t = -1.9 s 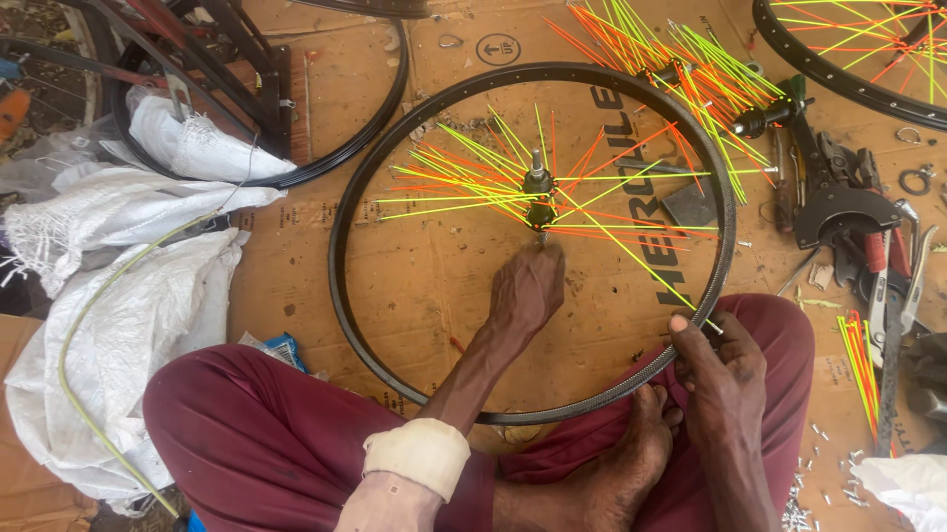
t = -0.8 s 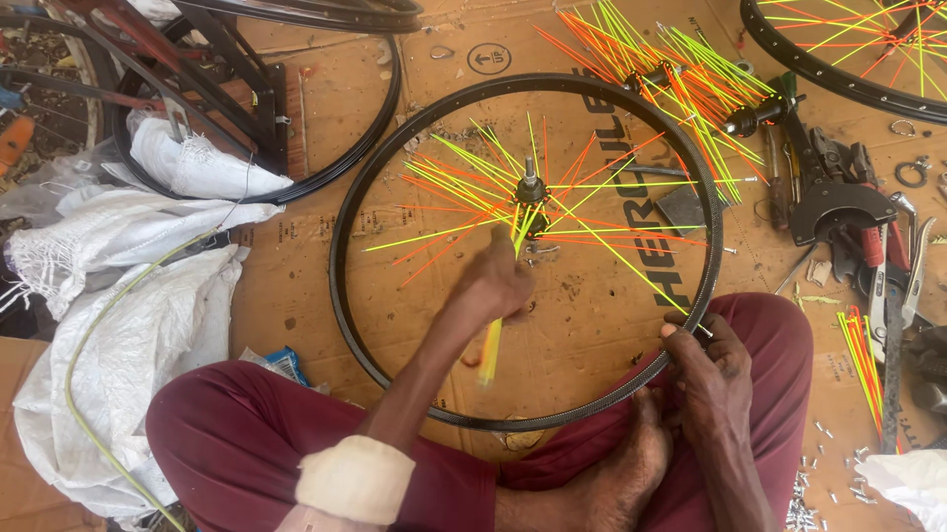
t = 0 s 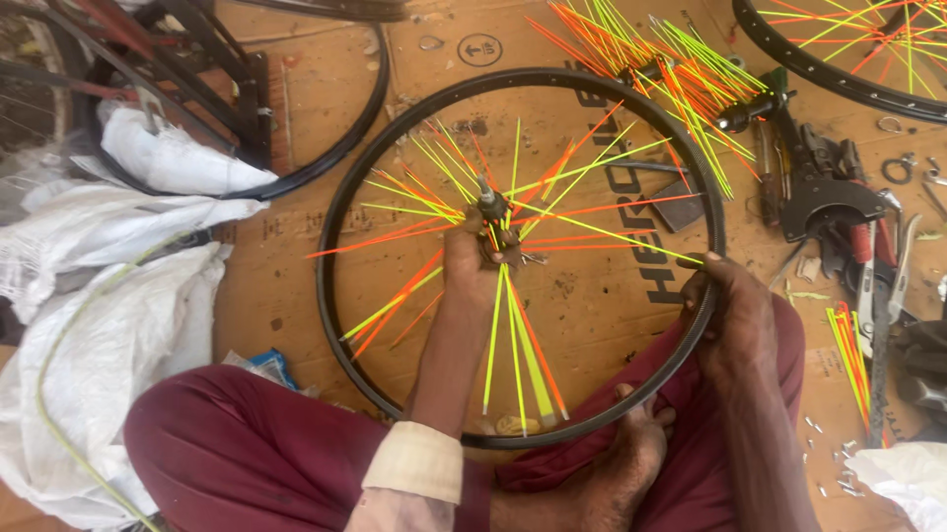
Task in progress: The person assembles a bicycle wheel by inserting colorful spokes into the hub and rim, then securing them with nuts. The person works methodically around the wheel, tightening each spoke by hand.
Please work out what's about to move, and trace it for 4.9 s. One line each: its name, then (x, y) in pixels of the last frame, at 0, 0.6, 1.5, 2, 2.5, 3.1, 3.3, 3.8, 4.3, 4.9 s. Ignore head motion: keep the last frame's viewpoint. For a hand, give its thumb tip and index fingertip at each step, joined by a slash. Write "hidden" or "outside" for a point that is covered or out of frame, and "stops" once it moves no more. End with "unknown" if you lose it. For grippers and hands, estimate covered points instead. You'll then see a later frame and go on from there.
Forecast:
black bicycle rim: (521, 257) (516, 265) (513, 264) (503, 266) stops
handful of silver spoke nuts: hidden hidden hidden hidden (724, 339) (736, 410) (732, 407) (736, 406) (733, 375) (728, 367)
left hand: (471, 204)/(491, 204) (542, 236)/(528, 237) (562, 268)/(569, 259) (638, 319)/(631, 304) (668, 341)/(672, 328) (673, 341)/(681, 326) (668, 338)/(666, 325) (675, 337)/(666, 325) (664, 345)/(663, 330) (669, 336)/(663, 327)
right hand: (715, 256)/(702, 271) (712, 261)/(676, 266) (704, 264)/(669, 268) (706, 268)/(677, 282) (743, 297)/(723, 299) (745, 367)/(738, 367) (744, 371)/(725, 360) (741, 374)/(745, 363) (702, 363)/(710, 352) (695, 362)/(710, 351)

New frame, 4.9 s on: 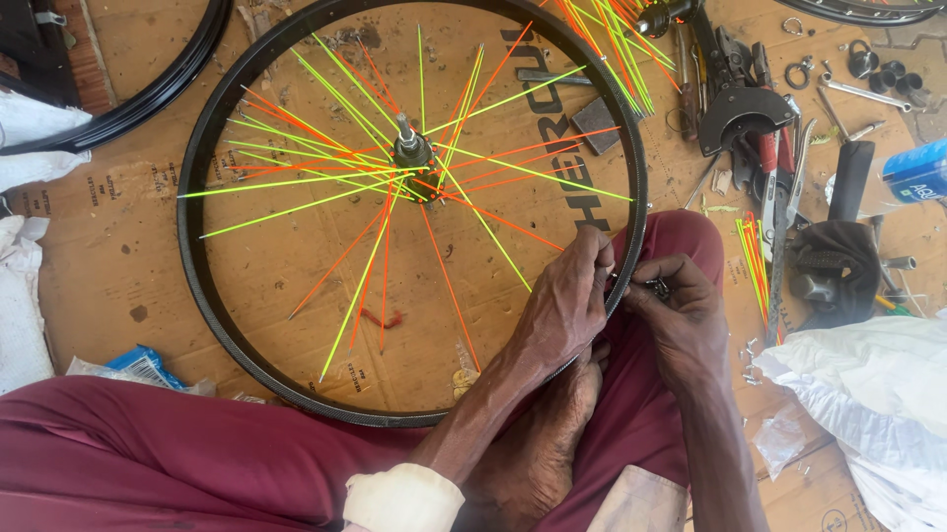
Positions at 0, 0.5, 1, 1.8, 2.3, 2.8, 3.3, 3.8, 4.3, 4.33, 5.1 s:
handful of silver spoke nuts: (657, 290) (650, 286) (640, 287) (641, 285) (641, 289) (650, 289) (660, 320) (661, 309) (656, 300) stops
left hand: (601, 266)/(596, 258) (611, 267)/(613, 228) (611, 255)/(612, 218) (596, 269)/(613, 211) (609, 254)/(618, 222) (552, 301)/(545, 302) (591, 240)/(585, 259) (586, 239)/(585, 258) (592, 241)/(570, 250) (593, 242)/(567, 246) (609, 270)/(615, 213)
right hand: (626, 288)/(639, 275) (626, 284)/(631, 271) (616, 290)/(619, 274) (617, 283)/(615, 273) (617, 284)/(612, 276) (624, 281)/(620, 273) (661, 280)/(646, 272) (627, 298)/(635, 291) (623, 290)/(630, 282) (623, 290)/(628, 280) (623, 291)/(621, 281)

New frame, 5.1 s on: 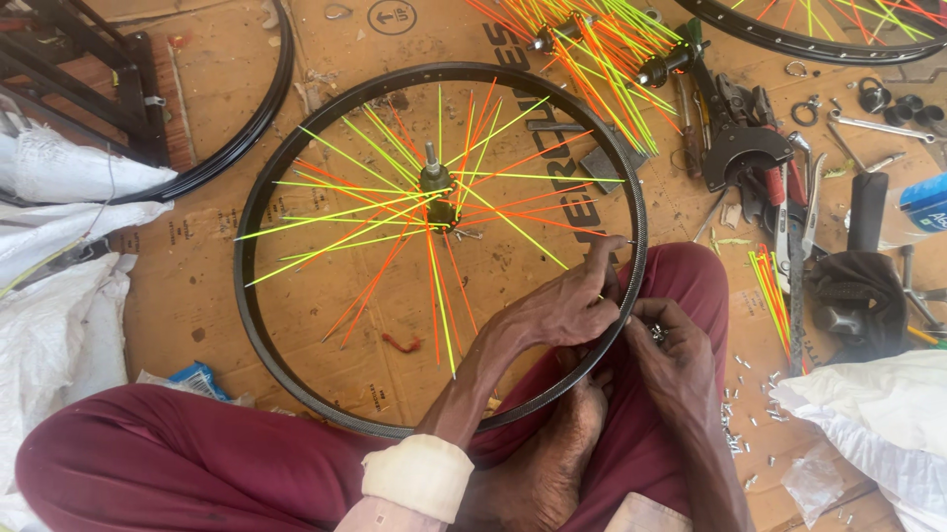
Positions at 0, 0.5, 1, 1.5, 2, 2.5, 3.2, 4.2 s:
left hand: (613, 300)/(618, 247) (618, 288)/(620, 236) (612, 293)/(624, 244) (416, 237)/(391, 188) (398, 236)/(408, 194) (381, 227)/(375, 206) (370, 272)/(357, 242) (394, 263)/(390, 209)
right hand: (628, 320)/(627, 311) (627, 319)/(626, 308) (626, 316)/(626, 307) (630, 311)/(625, 306) (628, 310)/(622, 305) (629, 311)/(623, 307) (594, 332)/(597, 360) (596, 317)/(601, 345)

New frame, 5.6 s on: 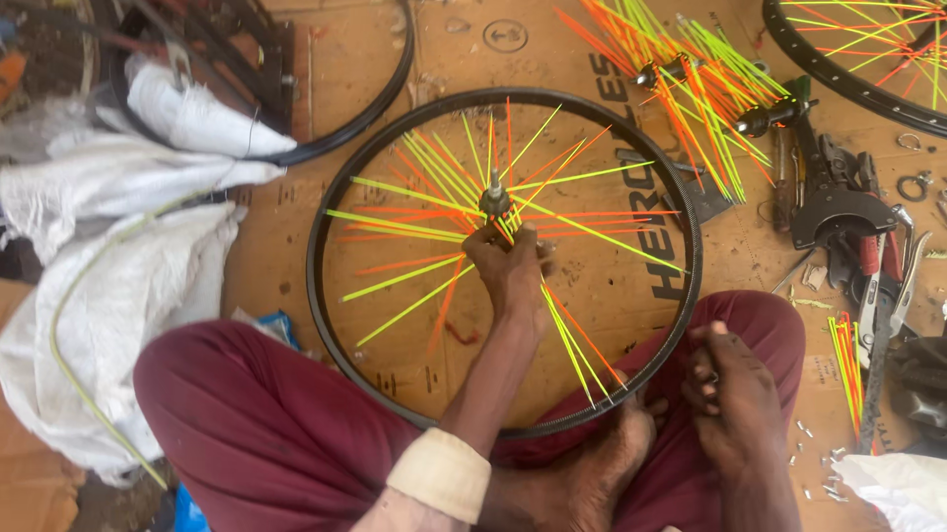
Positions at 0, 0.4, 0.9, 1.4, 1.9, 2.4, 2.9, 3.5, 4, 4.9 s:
left hand: (530, 223)/(506, 226) (493, 226)/(507, 246) (515, 253)/(539, 257) (625, 282)/(571, 251) (665, 325)/(660, 305) (656, 327)/(658, 310) (659, 322)/(660, 306) (656, 327)/(662, 312) (670, 333)/(669, 300) (665, 324)/(670, 287)
right hand: (719, 329)/(698, 336) (742, 337)/(725, 317) (717, 334)/(716, 328) (728, 343)/(722, 328) (694, 353)/(699, 343) (687, 357)/(695, 347) (686, 359)/(694, 347) (685, 356)/(695, 348) (681, 353)/(685, 342) (681, 347)/(680, 340)

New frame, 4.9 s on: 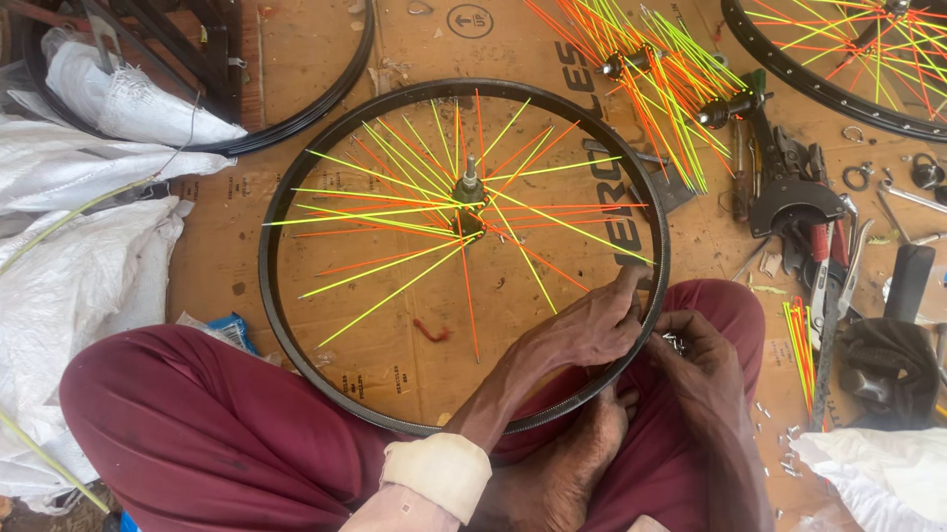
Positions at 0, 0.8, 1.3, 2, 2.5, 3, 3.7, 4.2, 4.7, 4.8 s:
handful of silver spoke nuts: (673, 343) (679, 368) (678, 354) (672, 354) (668, 351) (666, 350) (663, 347) hidden hidden hidden
left hand: (634, 314)/(638, 277) (612, 402)/(601, 374) (622, 317)/(631, 306) (624, 322)/(634, 306) (627, 325)/(638, 283) (630, 325)/(638, 281) (635, 319)/(630, 284) (450, 225)/(436, 187) (411, 224)/(424, 201) (413, 213)/(423, 195)
right hand: (649, 336)/(648, 328) (683, 344)/(680, 329) (652, 345)/(659, 335) (644, 347)/(650, 336) (642, 349)/(643, 336) (640, 347)/(640, 335) (640, 343)/(640, 332) (649, 330)/(643, 326) stops

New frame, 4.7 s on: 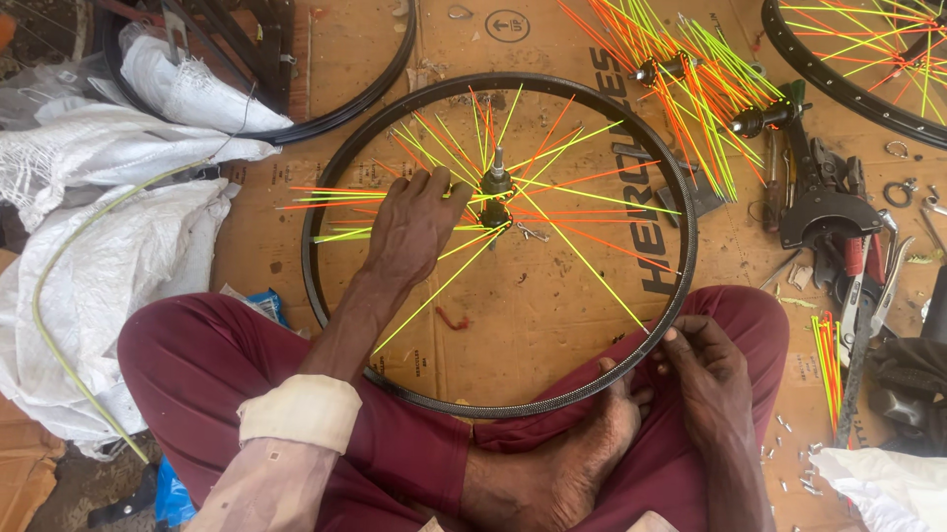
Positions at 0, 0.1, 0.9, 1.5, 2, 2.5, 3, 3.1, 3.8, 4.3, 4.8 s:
handful of silver spoke nuts: hidden hidden hidden hidden hidden (672, 384) (685, 375) (687, 373) (706, 360) (710, 359) (707, 369)
left hand: (440, 216)/(455, 195) (443, 206)/(454, 189) (423, 216)/(431, 202) (432, 224)/(437, 210) (440, 212)/(442, 206) (523, 231)/(508, 220) (477, 186)/(496, 190) (470, 191)/(491, 193) (566, 257)/(556, 233) (614, 290)/(600, 273) (657, 332)/(664, 317)
right hand: (667, 331)/(661, 329) (668, 332)/(663, 329) (665, 332)/(660, 330) (665, 329)/(657, 329) (665, 330)/(658, 328) (678, 337)/(655, 347) (679, 308)/(679, 325) (678, 308)/(679, 322) (724, 342)/(722, 327) (733, 336)/(713, 329) (716, 355)/(709, 336)

